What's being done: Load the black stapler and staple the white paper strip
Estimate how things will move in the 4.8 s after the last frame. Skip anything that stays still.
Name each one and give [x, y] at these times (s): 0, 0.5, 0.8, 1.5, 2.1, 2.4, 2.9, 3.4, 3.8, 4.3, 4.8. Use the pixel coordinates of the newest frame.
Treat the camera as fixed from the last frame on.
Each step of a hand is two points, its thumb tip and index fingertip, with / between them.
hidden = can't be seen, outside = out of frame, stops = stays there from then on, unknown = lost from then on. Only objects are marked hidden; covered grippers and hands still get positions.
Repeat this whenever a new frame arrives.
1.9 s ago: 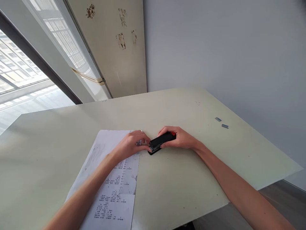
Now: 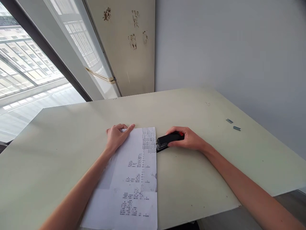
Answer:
black stapler: [170, 139] [170, 141] [169, 141] [162, 145] [161, 145] [161, 145] [183, 138] [161, 145] [163, 133] [165, 132] [165, 132]
white printed paper: [128, 174] [133, 176] [135, 178] [142, 181] [143, 181] [143, 181] [143, 180] [126, 180] [116, 177] [115, 173] [116, 171]
left hand: [135, 124]/[129, 135] [141, 151]/[142, 144] [152, 175]/[158, 155] [161, 171]/[164, 153] [161, 170]/[164, 153] unknown
right hand: [168, 145]/[167, 139] [171, 133]/[167, 136] [169, 123]/[163, 131] [153, 132]/[152, 131] [154, 133]/[154, 131] [156, 133]/[154, 131] [154, 137]/[151, 128] [163, 143]/[158, 135] [165, 136]/[164, 130] [168, 134]/[166, 128] [167, 135]/[166, 129]

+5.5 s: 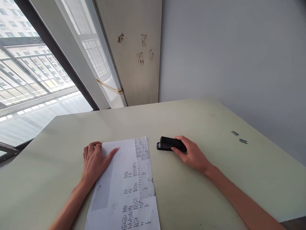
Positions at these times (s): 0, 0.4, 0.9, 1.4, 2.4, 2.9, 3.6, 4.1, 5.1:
black stapler: [172, 144] [171, 144] [172, 144] [172, 144] [175, 148] [174, 149] [178, 140] [177, 143] [175, 147]
white printed paper: [124, 183] [131, 182] stops
left hand: [117, 148]/[107, 148] [111, 172]/[111, 153] [128, 176]/[130, 156] [137, 139]/[136, 135] [148, 132]/[157, 131] [148, 132]/[156, 130] [146, 130]/[155, 131] [156, 144]/[156, 135] [161, 152]/[158, 140]
right hand: [174, 147]/[173, 142] [174, 148]/[173, 142] [184, 135]/[178, 138] [186, 135]/[178, 137] [177, 141]/[171, 145] [174, 145]/[168, 148] [177, 142]/[176, 138] [177, 145]/[175, 140] [174, 150]/[173, 144]

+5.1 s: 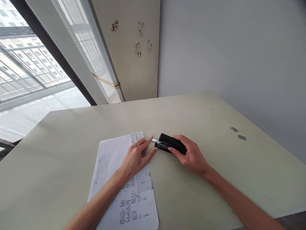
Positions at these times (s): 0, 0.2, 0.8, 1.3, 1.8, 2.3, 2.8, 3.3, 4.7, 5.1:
black stapler: [171, 144] [171, 145] [171, 145] [172, 145] [171, 147] [172, 146] [171, 147] [171, 147] [172, 145] [177, 138]
white printed paper: [124, 180] [124, 180] [124, 180] [124, 180] [124, 180] [124, 180] [124, 180] [124, 180] [124, 180] [141, 176]
left hand: [156, 149]/[154, 137] [152, 145]/[153, 139] [150, 144]/[151, 141] [147, 143]/[148, 142] [149, 144]/[149, 143] [147, 143]/[149, 141] [150, 145]/[152, 143] [149, 145]/[151, 143] [144, 145]/[145, 137] [140, 165]/[141, 147]
right hand: [170, 147]/[169, 141] [170, 149]/[169, 143] [170, 150]/[169, 144] [171, 150]/[170, 144] [170, 151]/[169, 146] [171, 150]/[168, 145] [170, 149]/[167, 144] [170, 150]/[168, 145] [172, 148]/[170, 142] [176, 140]/[175, 135]

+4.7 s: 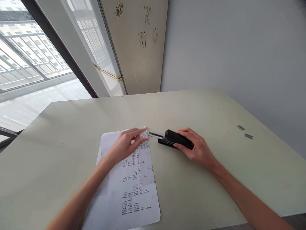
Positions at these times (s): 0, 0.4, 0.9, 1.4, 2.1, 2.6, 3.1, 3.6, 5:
black stapler: [176, 139] [182, 132] [220, 130] [259, 124] [222, 128] [159, 146] [152, 150] [147, 155] [112, 116]
white printed paper: [126, 174] [144, 169] [193, 158] [190, 154] [214, 155] stops
left hand: [147, 139]/[148, 131] [143, 159]/[144, 141] [194, 139]/[192, 132] [232, 131]/[239, 127] [201, 159]/[202, 139] [139, 146]/[140, 145] [127, 151]/[132, 150] [134, 163]/[135, 153] [99, 136]/[104, 146]
right hand: [176, 143]/[174, 136] [181, 134]/[180, 129] [216, 132]/[215, 124] [258, 126]/[258, 117] [221, 129]/[219, 121] [158, 151]/[157, 144] [154, 153]/[150, 147] [150, 160]/[143, 152] [115, 121]/[114, 108]

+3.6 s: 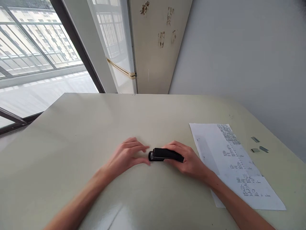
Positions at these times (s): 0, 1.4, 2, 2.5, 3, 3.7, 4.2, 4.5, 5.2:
black stapler: [166, 155] [128, 112] [128, 109] stops
white printed paper: [229, 162] [229, 162] [229, 162] [229, 162] [229, 162] [228, 160] [221, 161] [170, 169] [143, 167]
left hand: [150, 162]/[151, 151] [117, 131]/[119, 142] [126, 133]/[124, 142] [129, 135]/[126, 143] [133, 140]/[129, 145] [134, 140]/[131, 145] [134, 140]/[131, 145] [134, 141]/[134, 139] [133, 149]/[135, 135]
right hand: [166, 160]/[161, 152] [130, 117]/[129, 105] [212, 144]/[208, 148] [208, 146]/[207, 151] [208, 146]/[206, 151] [207, 146]/[206, 151] [200, 147]/[199, 151] [163, 144]/[160, 149] [255, 150]/[275, 145]

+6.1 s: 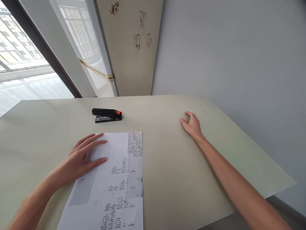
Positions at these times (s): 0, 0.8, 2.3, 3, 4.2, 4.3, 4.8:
black stapler: [107, 115] [107, 115] [107, 115] [107, 115] [136, 118] [151, 127] [180, 145]
staple strip: hidden [174, 131] [136, 122] [133, 122] stops
staple strip: hidden [172, 135] hidden [134, 123] stops
short staple strip: hidden [177, 136] [138, 126] stops
right hand: [180, 118]/[184, 112] [181, 118]/[177, 120] [131, 108]/[127, 112] [182, 124]/[177, 126] [179, 126]/[176, 129] [180, 125]/[176, 129] [182, 126]/[177, 127]

